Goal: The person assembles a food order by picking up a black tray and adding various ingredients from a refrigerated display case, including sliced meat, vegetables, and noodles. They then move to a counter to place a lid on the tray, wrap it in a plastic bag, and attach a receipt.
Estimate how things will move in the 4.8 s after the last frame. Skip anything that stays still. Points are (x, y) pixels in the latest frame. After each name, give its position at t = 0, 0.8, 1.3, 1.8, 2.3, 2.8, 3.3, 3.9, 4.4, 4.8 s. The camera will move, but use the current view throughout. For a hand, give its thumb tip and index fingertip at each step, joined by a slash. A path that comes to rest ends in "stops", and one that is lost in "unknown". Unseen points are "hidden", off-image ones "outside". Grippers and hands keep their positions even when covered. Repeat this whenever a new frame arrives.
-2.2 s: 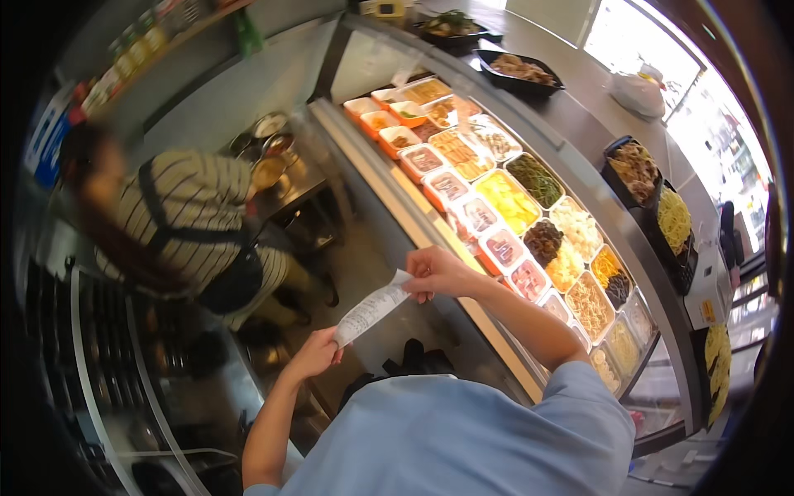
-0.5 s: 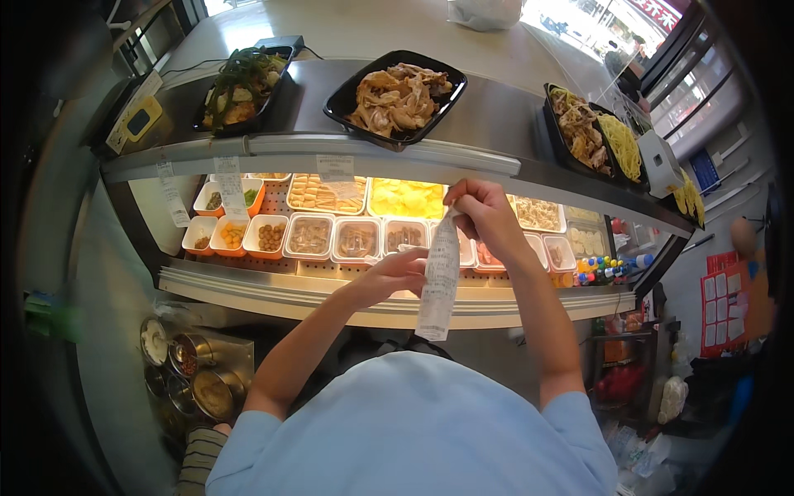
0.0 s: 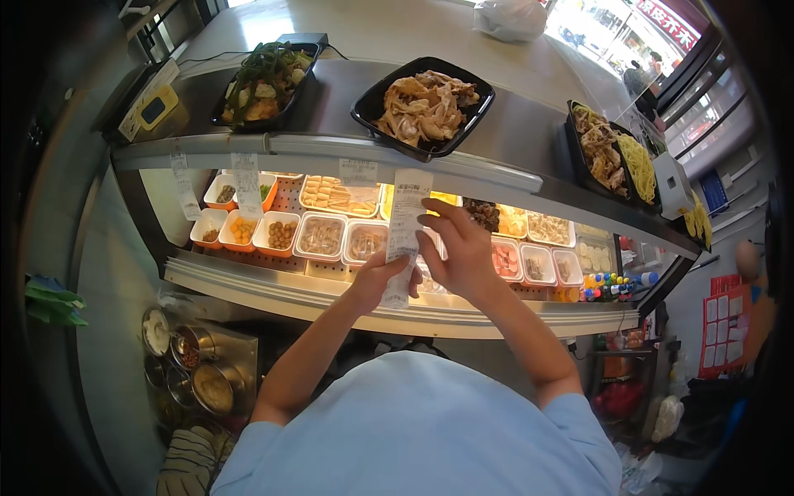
long white order receipt: (403, 238) (399, 225) (404, 222) (403, 225) (406, 192) stops
black tray with chicken: (423, 107) (423, 107) (408, 93) (389, 80) (371, 87) (371, 87) (371, 87) (371, 87) (371, 87) (371, 110)
left hand: (403, 255)/(418, 252) (404, 273)/(417, 268) (401, 282)/(413, 277) (402, 287)/(411, 274) (395, 287)/(395, 261) (416, 304)/(407, 291) (465, 280)/(461, 280) (490, 316)/(484, 315) (318, 204)/(305, 201) (339, 116)/(346, 127)
right hand: (424, 232)/(426, 218) (420, 226)/(425, 204) (438, 114)/(442, 124) (416, 80)/(411, 95) (468, 239)/(471, 242) (439, 261)/(430, 263) (477, 263)/(458, 248) (493, 247)/(458, 237) (502, 258)/(475, 256) (471, 281)/(463, 280)

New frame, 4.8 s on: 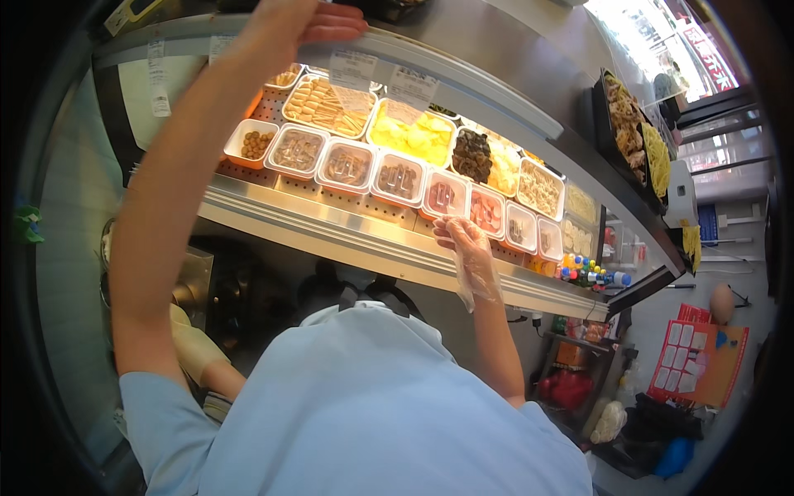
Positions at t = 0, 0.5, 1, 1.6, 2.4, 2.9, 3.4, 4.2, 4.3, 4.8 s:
black tray with chicken: (385, 7) outside (245, 315) (388, 201) (382, 227) (383, 227) (380, 223) (377, 214) (379, 211) (380, 195)
left hand: (346, 5)/(350, 23) outside (191, 366)/(177, 345) (363, 244)/(367, 233) (369, 268)/(367, 256) (369, 271)/(363, 251) (364, 273)/(357, 251) (362, 265)/(354, 243) (363, 263)/(355, 241) (368, 245)/(359, 223)
right hand: (454, 223)/(445, 221) (459, 226)/(450, 227) (437, 164)/(435, 167) (432, 141)/(440, 129) (429, 147)/(434, 141) (419, 143)/(426, 135) (432, 151)/(433, 144) (426, 146)/(428, 137) (431, 154)/(430, 141) (442, 154)/(439, 146)

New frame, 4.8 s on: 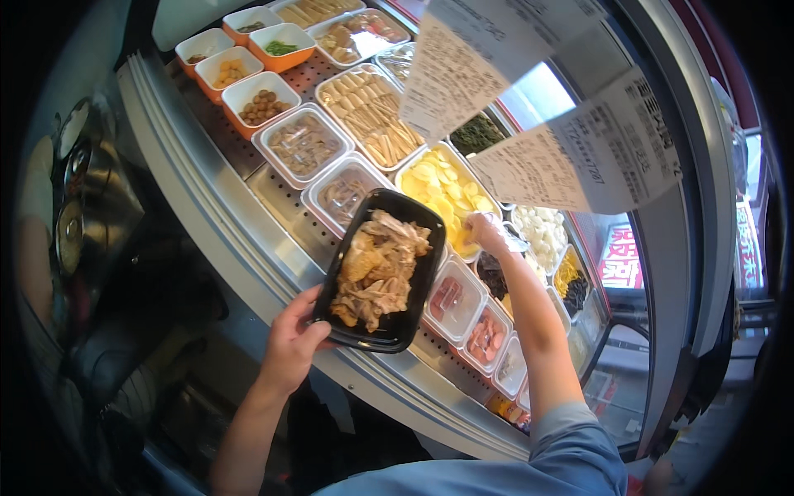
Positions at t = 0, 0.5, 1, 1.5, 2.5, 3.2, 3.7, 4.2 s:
black tray with chicken: (378, 270) (405, 257) (404, 256) (415, 253) (427, 250) (423, 248) (437, 248) (442, 255)
handful of potato slices: hidden (475, 231) (472, 229) (497, 213) (427, 258) (427, 257) (438, 256) (442, 265)
handful of white cauliflower: hidden hidden hidden hidden hidden (525, 205) (532, 211) (447, 231)
left hand: (325, 327)/(329, 287) (363, 304)/(370, 268) (365, 303)/(370, 267) (376, 299)/(382, 266) (382, 295)/(389, 265) (384, 296)/(386, 262) (400, 290)/(403, 255) (400, 281)/(410, 247)
right hand: (468, 240)/(469, 230) (474, 234)/(472, 232) (469, 232)/(470, 227) (504, 199)/(497, 198) (538, 237)/(542, 235) (524, 209)/(526, 206) (532, 213)/(531, 208) (464, 248)/(461, 237)

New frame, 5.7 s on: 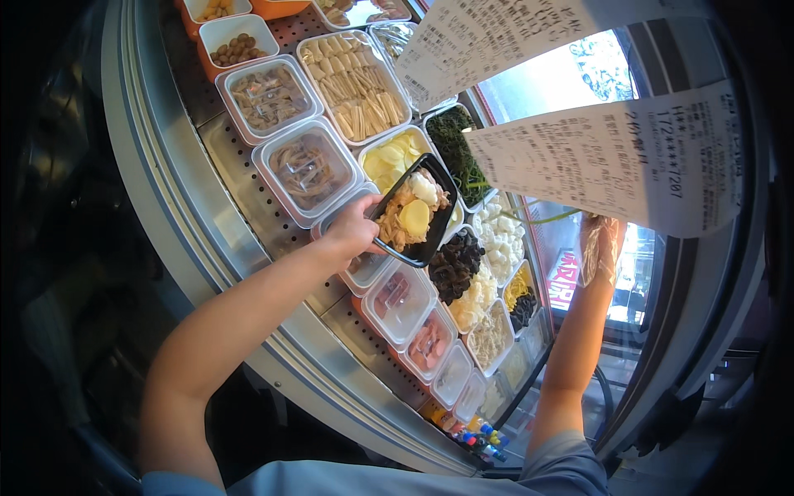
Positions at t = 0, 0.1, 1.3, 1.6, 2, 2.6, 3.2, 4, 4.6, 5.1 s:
black tray with chicken: (412, 210) (411, 208) (383, 238) (391, 250) (379, 262) (417, 255) (445, 266) (417, 251) (422, 270) (414, 314)
handful of potato slices: (413, 218) (412, 217) (372, 240) (385, 243) (379, 260) (410, 266) (440, 275) (413, 263) hidden hidden
handful of white cauliflower: (424, 188) (423, 185) (396, 203) (402, 212) (390, 223) (418, 231) (446, 246) (417, 225) hidden hidden
bunch of green seaweed strips: (546, 217) (519, 234) (415, 223) (414, 244) (395, 251) (426, 252) (452, 264) (431, 241) (433, 259) (440, 285)
handful of black wood ear mushrooms: hidden hidden hidden hidden hidden (461, 259) (484, 275) (400, 280) (407, 292) (403, 321)
left hand: (375, 232)/(384, 201) (372, 233)/(382, 201) (311, 257)/(331, 214) (319, 264)/(337, 222) (323, 277)/(336, 236) (374, 291)/(380, 263) (404, 294)/(410, 264) (371, 287)/(374, 251) (380, 295)/(388, 262) (381, 322)/(390, 285)
right hand: (600, 188)/(596, 181) (591, 193)/(586, 187) (408, 259)/(424, 239) (357, 287)/(364, 276) (417, 308)/(420, 299) (468, 263)/(468, 257) (490, 278)/(489, 269) (457, 268)/(460, 263) (471, 289)/(465, 288) (461, 356)/(469, 343)

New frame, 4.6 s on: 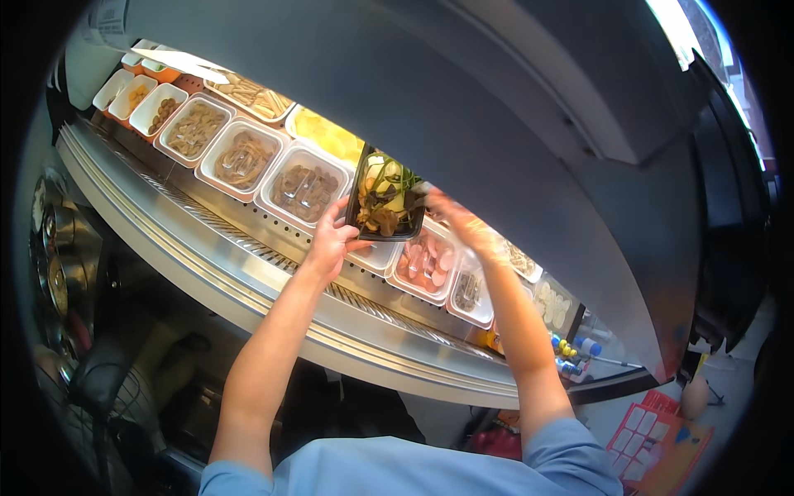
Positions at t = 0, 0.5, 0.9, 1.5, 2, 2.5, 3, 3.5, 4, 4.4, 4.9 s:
black tray with chicken: (388, 195) (393, 238) (416, 236) (454, 232) (458, 236) (472, 243) (498, 240) (493, 248) (489, 250) (490, 252) (508, 235)
bunch of green seaweed strips: (395, 180) (409, 200) (422, 220) (460, 223) (466, 224) (482, 232) (504, 223) hidden hidden hidden hidden
handful of black wood ear mushrooms: (383, 221) (383, 249) (406, 258) (448, 262) (452, 264) (464, 268) (489, 264) (481, 274) (479, 275) (482, 276) (500, 255)
bunch of enoki mushrooms: hidden hidden hidden (504, 228) (518, 232) (562, 221) (544, 243) (500, 251) (493, 249) (498, 249) (514, 232)
handful of dark kelp pieces: hidden hidden hidden hidden hidden hidden hidden hidden hidden (557, 199) (577, 197)
left hand: (355, 233)/(354, 201) (357, 257)/(357, 219) (381, 274)/(373, 239) (429, 278)/(421, 244) (433, 278)/(425, 246) (446, 278)/(443, 247) (469, 273)/(466, 243) (466, 281)/(463, 251) (465, 283)/(463, 251) (469, 283)/(465, 250) (487, 257)/(484, 229)
right hand: (437, 191)/(436, 194) (449, 264)/(455, 247) (519, 237)/(520, 233) (503, 231)/(505, 214) (528, 228)/(526, 222) (581, 225)/(581, 215) (558, 246)/(555, 233) (516, 263)/(519, 253) (546, 218)/(549, 200) (557, 202)/(555, 195) (582, 199)/(583, 192)

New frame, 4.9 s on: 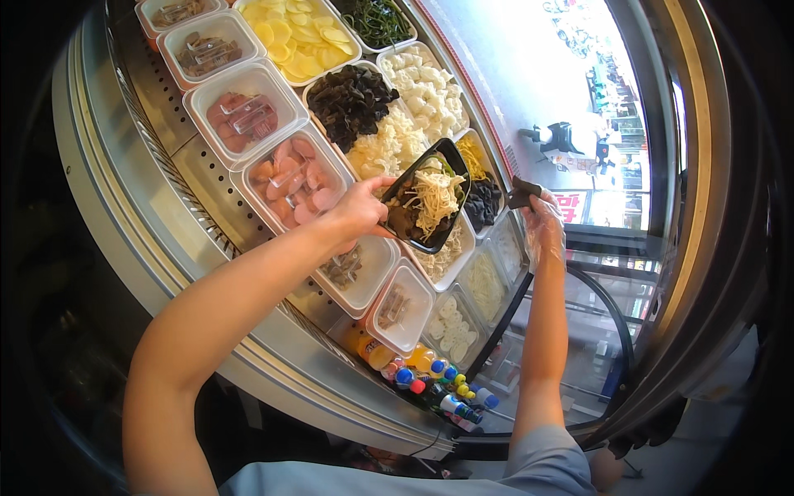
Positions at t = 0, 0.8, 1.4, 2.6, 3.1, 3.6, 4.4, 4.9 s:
black tray with chicken: (424, 196) (432, 210) (427, 179) (424, 202) (406, 189) (390, 129) stops
handful of black wood ear mushrooms: (404, 221) (403, 231) (401, 206) (399, 225) (373, 216) (361, 165) (363, 169) (362, 172)
bunch of enoki mushrooms: (433, 195) (435, 214) (433, 182) (429, 207) (406, 199) (397, 132) (397, 136) (396, 140)
handful of dark kelp pieces: (524, 192) (456, 187) (449, 151) (448, 177) (425, 164) (409, 93) (407, 96) (406, 100)
left hand: (386, 214)/(394, 182) (385, 226)/(397, 192) (383, 199)/(395, 163) (380, 218)/(392, 183) (352, 211)/(368, 175) (335, 162)/(351, 120) (339, 166)/(352, 126) (335, 169)/(349, 130)
right hand: (530, 196)/(532, 189) (513, 185)/(503, 180) (480, 208)/(483, 200) (474, 185)/(476, 176) (465, 190)/(463, 181) (452, 180)/(460, 178) (467, 169)/(469, 167) (485, 163)/(484, 161)

